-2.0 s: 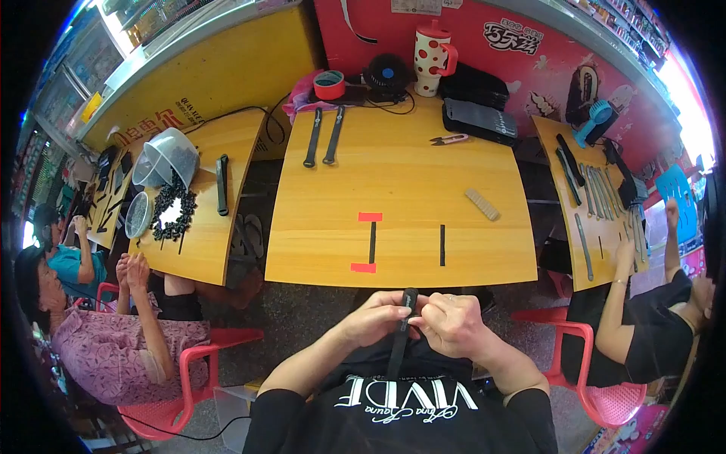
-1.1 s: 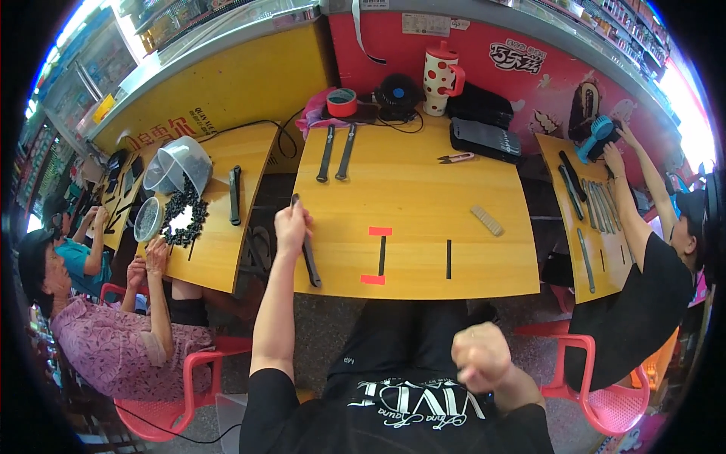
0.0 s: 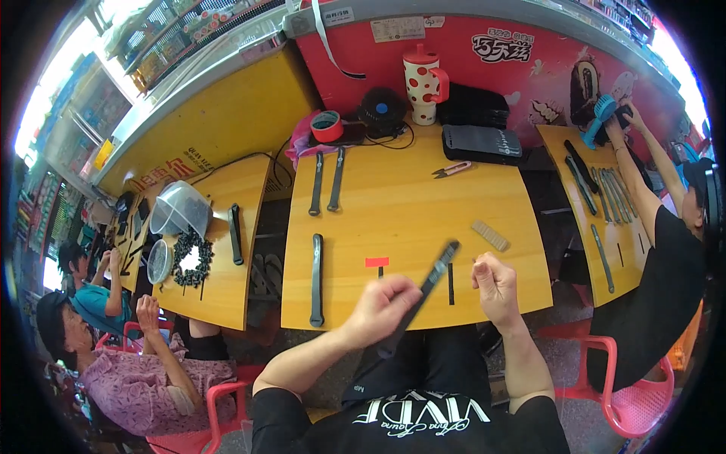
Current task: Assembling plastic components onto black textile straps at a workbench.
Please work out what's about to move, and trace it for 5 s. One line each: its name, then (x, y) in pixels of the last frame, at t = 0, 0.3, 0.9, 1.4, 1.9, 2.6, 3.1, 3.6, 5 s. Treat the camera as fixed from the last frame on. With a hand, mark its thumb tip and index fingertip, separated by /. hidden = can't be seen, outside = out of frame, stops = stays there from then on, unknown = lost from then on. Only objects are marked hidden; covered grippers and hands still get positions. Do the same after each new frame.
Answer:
bundle of black straps: (318, 279) (318, 279) (318, 279) (318, 279) (288, 300) (403, 373) (402, 374) (400, 370) (408, 367)
black strap: (420, 297) (366, 175) (362, 175) stops
left hand: (415, 292)/(416, 299) (362, 172)/(358, 178) (358, 175)/(358, 171) (313, 240)/(297, 246) (298, 267)/(294, 268) (406, 324)/(425, 318) (406, 325)/(425, 322) (409, 329)/(422, 331) (419, 342)/(426, 346)
right hand: (475, 262)/(478, 276) (482, 256)/(488, 260) (481, 260)/(486, 263) (482, 255)/(486, 257) (483, 249)/(486, 250) (434, 337)/(429, 330) (436, 337)/(433, 328) (437, 344)/(437, 331) (423, 351)/(425, 318)

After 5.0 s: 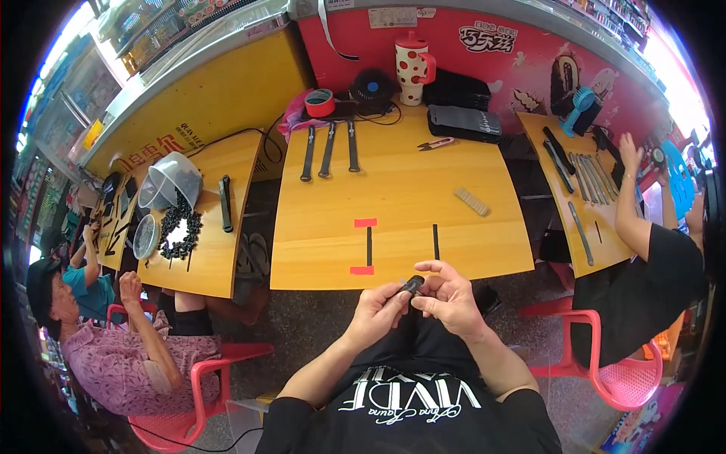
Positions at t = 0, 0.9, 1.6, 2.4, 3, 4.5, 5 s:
bundle of black straps: (403, 302) (388, 297) (394, 303) (393, 314) (391, 318) (300, 258) (311, 245)
black strap: hidden hidden hidden hidden hidden (339, 327) (407, 351)
left hand: (408, 295)/(415, 301) (389, 279)/(401, 281) (395, 284)/(408, 286) (395, 285)/(413, 289) (386, 281)/(399, 282) (274, 212)/(285, 214) (294, 198)/(298, 210)
right hand: (414, 301)/(415, 269) (426, 283)/(423, 270) (427, 285)/(418, 265) (408, 293)/(421, 295) (399, 302)/(417, 304) (361, 365)/(393, 355) (451, 325)/(458, 315)

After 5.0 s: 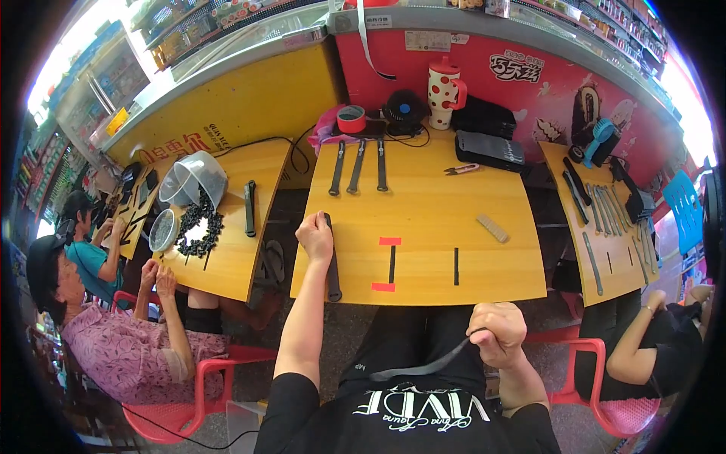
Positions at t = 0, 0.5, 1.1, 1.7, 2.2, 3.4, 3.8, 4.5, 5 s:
bundle of black straps: (332, 259) (333, 238) (333, 238) (333, 238) (333, 238) (423, 316) (422, 316) (422, 312) (420, 310)
black strap: (425, 367) (457, 296) (397, 169) (396, 167) (400, 163) stops
left hand: (319, 211)/(322, 223) (451, 307)/(450, 304) (394, 155)/(388, 148) (390, 153)/(385, 153) (340, 245)/(321, 244) (430, 301)/(440, 283) unknown
right hand: (471, 344)/(475, 336) (477, 276)/(484, 281) (485, 258)/(495, 267) (483, 258)/(495, 267) (489, 248)/(499, 258) (430, 300)/(444, 285) (427, 301)/(446, 286) (426, 300)/(451, 291) (423, 304)/(455, 298)

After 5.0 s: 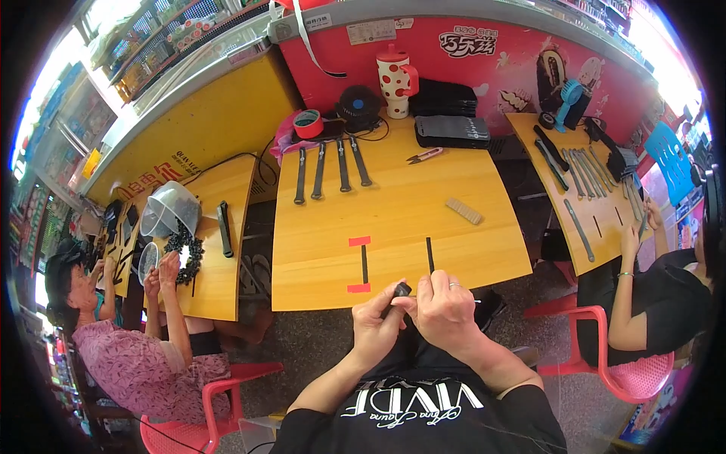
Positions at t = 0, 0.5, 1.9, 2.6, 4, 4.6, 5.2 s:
left hand: (405, 304)/(410, 284) (402, 310)/(413, 306) (393, 292)/(405, 291) (396, 297)/(401, 300) (396, 309)/(388, 313) (396, 300)/(400, 304) (396, 303)/(395, 302)
right hand: (394, 300)/(429, 289) (393, 306)/(430, 298) (430, 304)/(414, 281) (423, 304)/(418, 282) (422, 312)/(425, 308) (422, 302)/(416, 298) (407, 308)/(412, 314)

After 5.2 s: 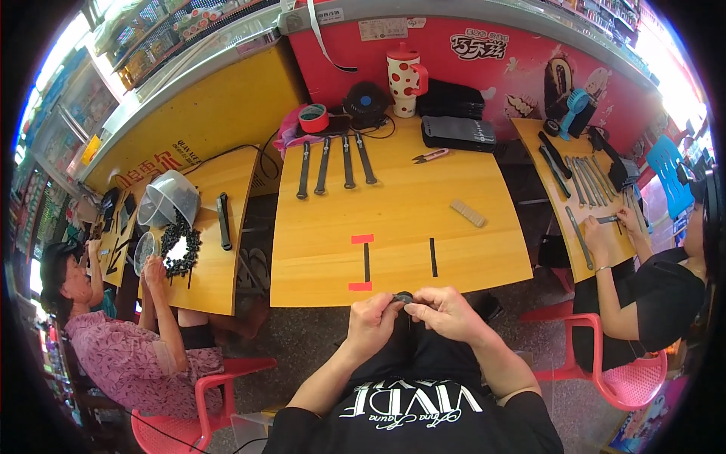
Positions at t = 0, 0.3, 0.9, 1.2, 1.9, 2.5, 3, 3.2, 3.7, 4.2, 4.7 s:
bundle of black straps: (400, 309) (398, 307) (404, 319) (391, 320) (397, 316) (402, 324) (402, 329) (403, 330) (396, 336) stops
left hand: (399, 303)/(397, 303) (393, 296)/(392, 295) (394, 297)/(400, 293) (385, 291)/(394, 291) (397, 299)/(405, 298) (395, 288)/(414, 279) (392, 294)/(403, 291) (395, 292)/(404, 289) (392, 293)/(407, 290) (389, 295)/(408, 296) (394, 298)/(409, 297)
right hand: (410, 309)/(415, 315) (405, 299)/(407, 304) (405, 297)/(401, 300) (413, 288)/(412, 288) (409, 301)/(412, 301) (404, 297)/(407, 301) (402, 302)/(413, 306) (405, 302)/(419, 308) (398, 310)/(409, 306) (409, 301)/(423, 306) (405, 304)/(417, 310)

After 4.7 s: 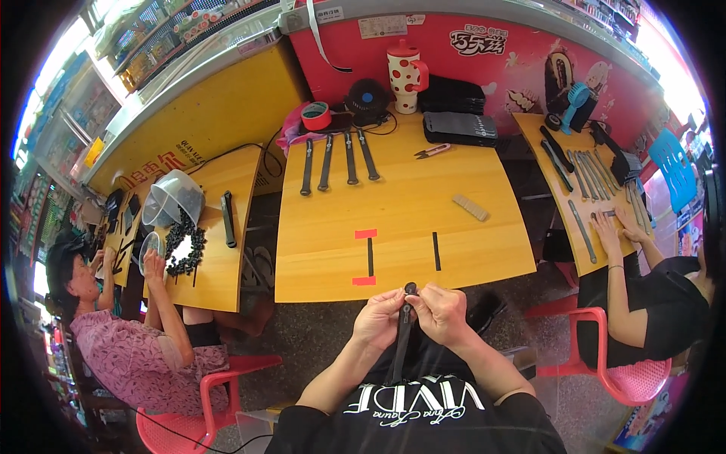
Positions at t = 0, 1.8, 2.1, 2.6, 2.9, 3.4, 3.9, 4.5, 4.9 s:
bundle of black straps: (404, 329) (297, 256) (297, 256) (297, 256) (297, 256) (297, 256) (303, 262) (356, 321) (389, 329)
black strap: hidden (432, 371) (436, 338) (395, 163) (390, 143) stops
left hand: (398, 292)/(412, 290) (406, 313)/(415, 309) (430, 329)/(431, 325) (387, 162)/(385, 167) (382, 151)/(376, 152) (371, 144)/(366, 148) (298, 229)/(281, 236) (351, 290)/(361, 285) (390, 295)/(404, 294)
right hand: (408, 297)/(421, 303) (480, 324)/(480, 335) (482, 291)/(480, 307) (464, 246)/(473, 255) (461, 253)/(472, 261) (459, 252)/(469, 258) (467, 246)/(476, 254) (436, 295)/(432, 288) (417, 308)/(418, 301)

